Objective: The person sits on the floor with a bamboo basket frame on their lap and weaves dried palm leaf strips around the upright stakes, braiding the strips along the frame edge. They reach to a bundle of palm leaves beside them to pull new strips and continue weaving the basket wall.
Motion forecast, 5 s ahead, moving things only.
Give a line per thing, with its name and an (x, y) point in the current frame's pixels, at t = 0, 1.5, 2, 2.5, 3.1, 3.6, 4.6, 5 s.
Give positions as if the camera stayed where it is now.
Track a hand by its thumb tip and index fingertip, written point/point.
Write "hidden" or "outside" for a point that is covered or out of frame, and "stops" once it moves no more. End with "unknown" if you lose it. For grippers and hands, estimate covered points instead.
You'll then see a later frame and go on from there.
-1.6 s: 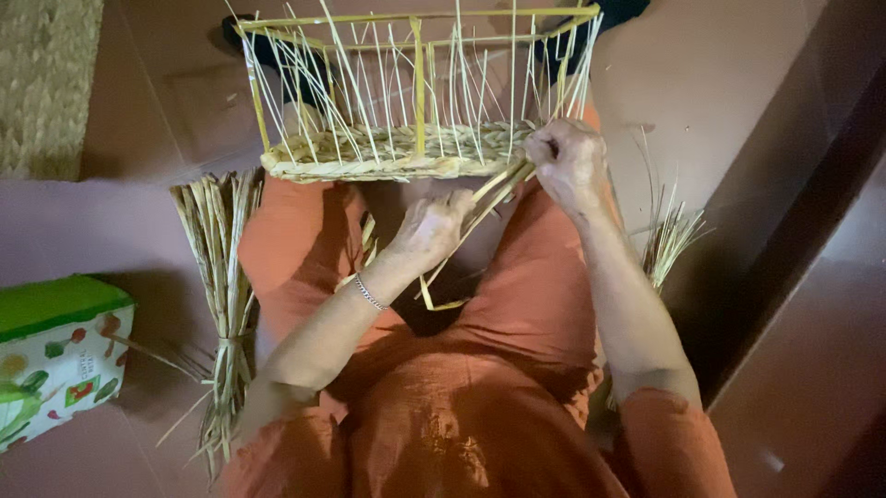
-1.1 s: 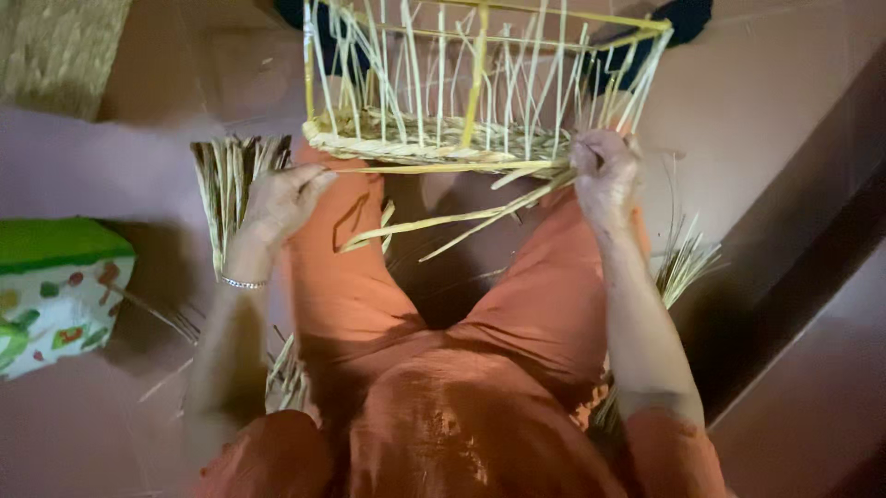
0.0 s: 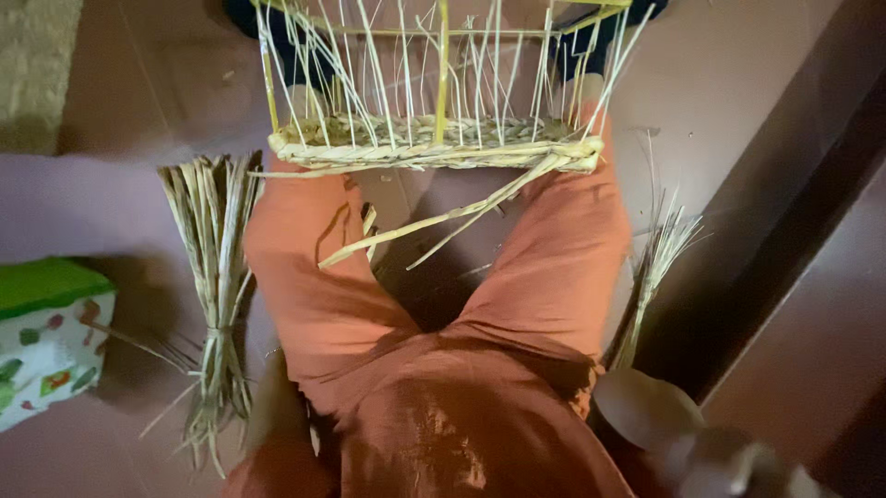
bamboo basket frame with woven base: (440, 86) (440, 86) (443, 91) (443, 98) (443, 53) (429, 33) (430, 25) (442, 96)
wide dried palm leaf strip: hidden hidden hidden hidden hidden hidden (206, 233) (306, 239)
left hand: (283, 262)/(280, 257) (419, 228)/(409, 208) (438, 232)/(430, 223) (429, 258)/(424, 249) (200, 236)/(199, 232) (250, 237)/(244, 221) (209, 226)/(198, 218) (346, 214)/(353, 212)
right hand: (654, 416)/(654, 421) (680, 288)/(671, 278) (618, 169)/(629, 146) (569, 135)/(568, 129) (577, 95)/(573, 83) (582, 87)/(574, 69) (570, 89)/(575, 67) (548, 165)/(555, 136)

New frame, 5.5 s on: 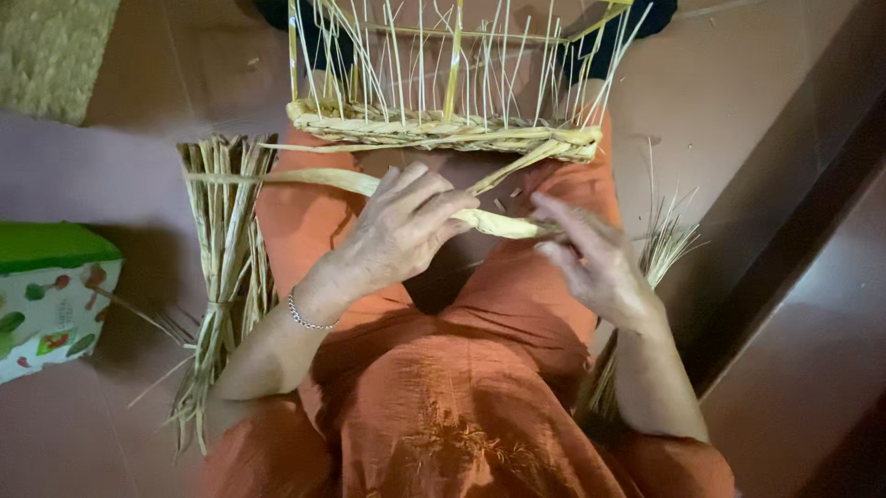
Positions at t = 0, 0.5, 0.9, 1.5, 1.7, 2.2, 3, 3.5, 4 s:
wide dried palm leaf strip: (381, 190) (372, 222) (369, 202) (328, 294) (381, 295) (349, 281) (376, 275) (373, 279) (457, 236)
left hand: (467, 227)/(468, 204) (456, 238)/(452, 220) (449, 219)/(456, 195) (460, 258)/(454, 271) (451, 242)/(449, 241) (455, 251)/(449, 251) (497, 252)/(487, 230) (485, 216)/(482, 215) (469, 236)/(471, 236)
right hand: (543, 244)/(541, 210) (533, 235)/(529, 222) (505, 242)/(504, 214) (512, 233)/(505, 235) (491, 238)/(500, 245) (499, 244)/(497, 243) (504, 235)/(504, 225) (502, 228)/(507, 233) (614, 182)/(604, 179)

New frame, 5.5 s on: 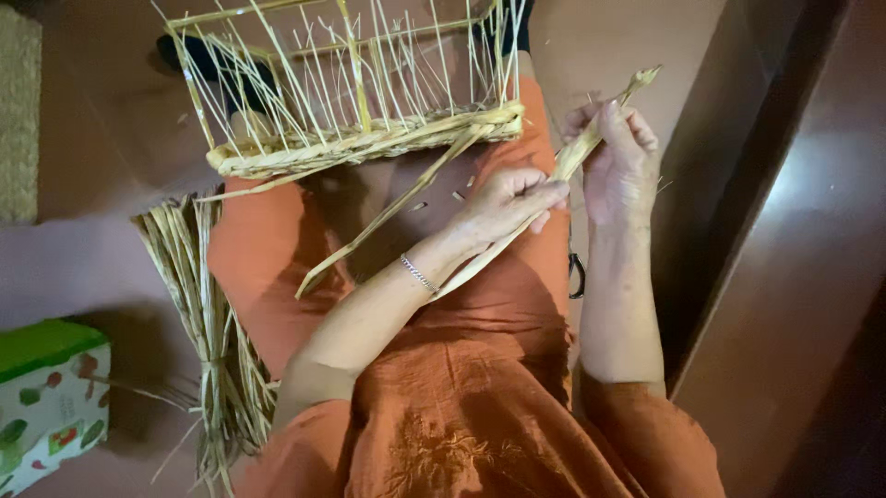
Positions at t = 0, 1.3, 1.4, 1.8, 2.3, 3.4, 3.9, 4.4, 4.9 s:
bamboo basket frame with woven base: (353, 80) (353, 80) (353, 80) (353, 80) (353, 80) (363, 56) (367, 63) (366, 63) (362, 56)
wide dried palm leaf strip: (533, 214) (587, 240) (582, 240) (405, 170) (344, 175) (335, 138) (332, 152) (324, 152) (313, 149)
left hand: (561, 187)/(557, 210) (500, 317)/(497, 340) (478, 322)/(479, 334) (223, 234)/(204, 188) (456, 146)/(454, 130) (475, 100)/(472, 91) (473, 104)/(479, 95) (422, 167)/(417, 160) (404, 62)/(408, 52)

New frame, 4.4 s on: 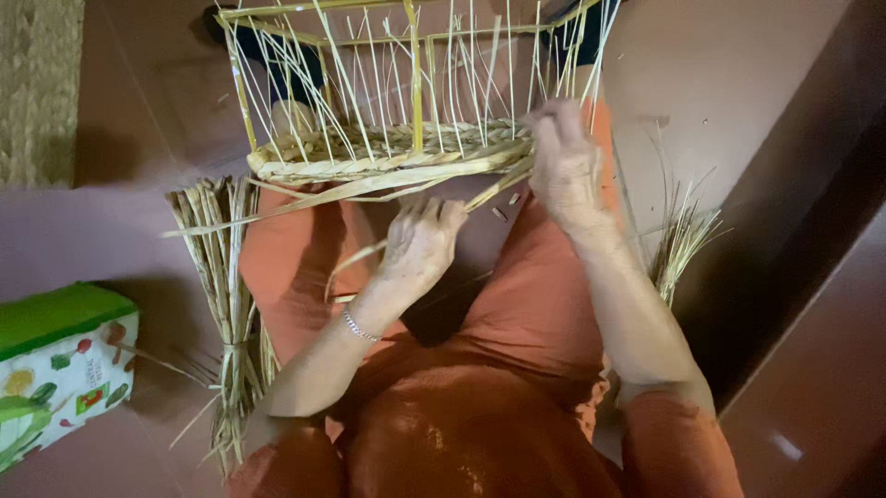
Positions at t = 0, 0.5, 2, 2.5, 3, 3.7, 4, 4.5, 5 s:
wide dried palm leaf strip: (360, 188) (350, 190) (353, 207) (352, 201) (356, 171) (373, 136) (377, 171) (401, 118) (411, 108)
left hand: (463, 214)/(458, 206) (460, 117)/(467, 109) (456, 173)/(460, 146) (471, 226)/(470, 192) (461, 159)/(466, 134) (468, 161)/(462, 153) (449, 163)/(459, 166) (480, 139)/(468, 125) (489, 131)/(478, 123)
right hand: (545, 137)/(533, 122) (537, 157)/(528, 142) (518, 143)/(516, 137) (512, 128)/(504, 108) (518, 168)/(506, 135) (503, 163)/(509, 135) (502, 170)/(509, 129) (522, 150)/(516, 135) (519, 146)/(525, 142)

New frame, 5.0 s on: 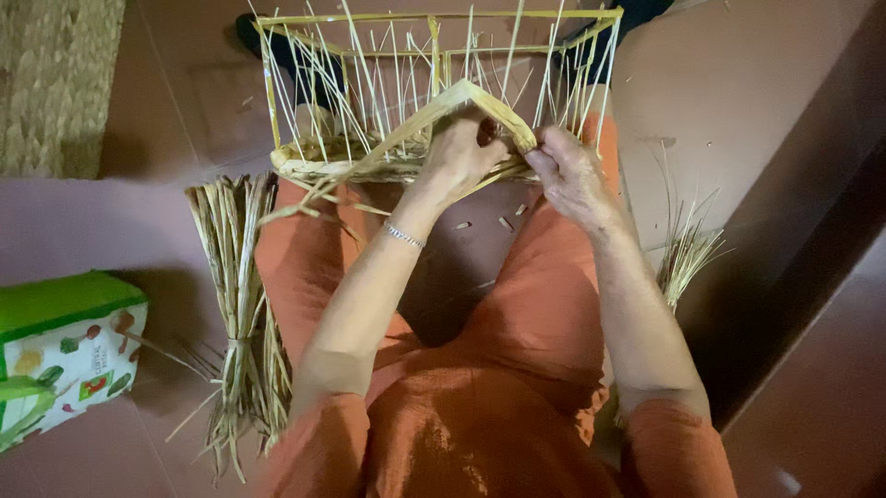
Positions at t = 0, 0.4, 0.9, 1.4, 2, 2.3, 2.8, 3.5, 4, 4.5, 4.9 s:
wide dried palm leaf strip: (429, 112) (415, 146) (390, 158) (394, 200) (367, 166) (347, 179) (345, 183) (335, 172) (345, 180) (380, 218) (395, 239)
left hand: (503, 138)/(492, 130) (489, 168)/(502, 165) (447, 161)/(437, 132) (434, 183)/(440, 188) (314, 182)/(292, 148) (475, 232)/(450, 170) (455, 191)/(449, 174) (411, 122)/(415, 95) (464, 123)/(464, 116) (460, 164)/(457, 125) (426, 157)/(423, 150)
right hand: (531, 153)/(537, 150) (525, 145)/(524, 131) (514, 166)/(508, 144) (511, 135)/(517, 141) (502, 131)/(523, 106) (494, 134)/(511, 101) (493, 144)/(489, 145) (499, 151)/(493, 136) (495, 145)/(493, 129) (484, 148)/(478, 148) (476, 144)/(478, 146)

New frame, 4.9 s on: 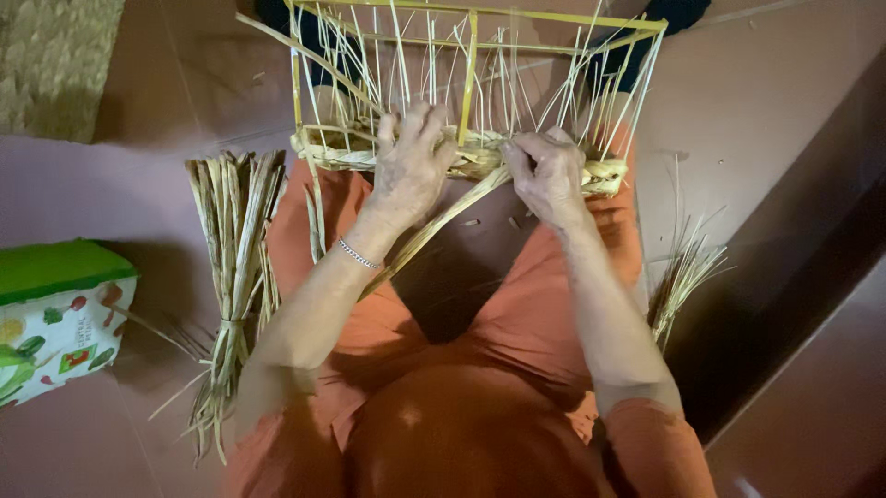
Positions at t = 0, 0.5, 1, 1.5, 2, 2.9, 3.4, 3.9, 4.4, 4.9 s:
bamboo basket frame with woven base: (467, 94) (467, 92) (467, 95) (464, 90) (465, 89) (467, 85) (472, 75) (447, 54) (443, 46) (438, 49)
wide dried palm leaf strip: (422, 238) (420, 246) (420, 246) (420, 246) (420, 246) (425, 241) (408, 235) (398, 228) (397, 226) (391, 225)
left hand: (454, 155)/(451, 148) (434, 162)/(416, 148) (435, 147)/(412, 145) (442, 149)/(424, 146) (437, 144)/(428, 146) (404, 153)/(373, 150) (191, 166)/(176, 158) (263, 200)/(249, 191) (226, 224)/(224, 221) (220, 219)/(221, 222)
right hand: (506, 148)/(507, 149) (630, 150)/(632, 137) (571, 164)/(619, 137) (582, 146)/(644, 120) (539, 137)/(557, 139) (518, 120)/(528, 106) (516, 95)/(523, 85) (519, 87)/(518, 70) (522, 85)/(523, 67) (511, 74)/(513, 50)

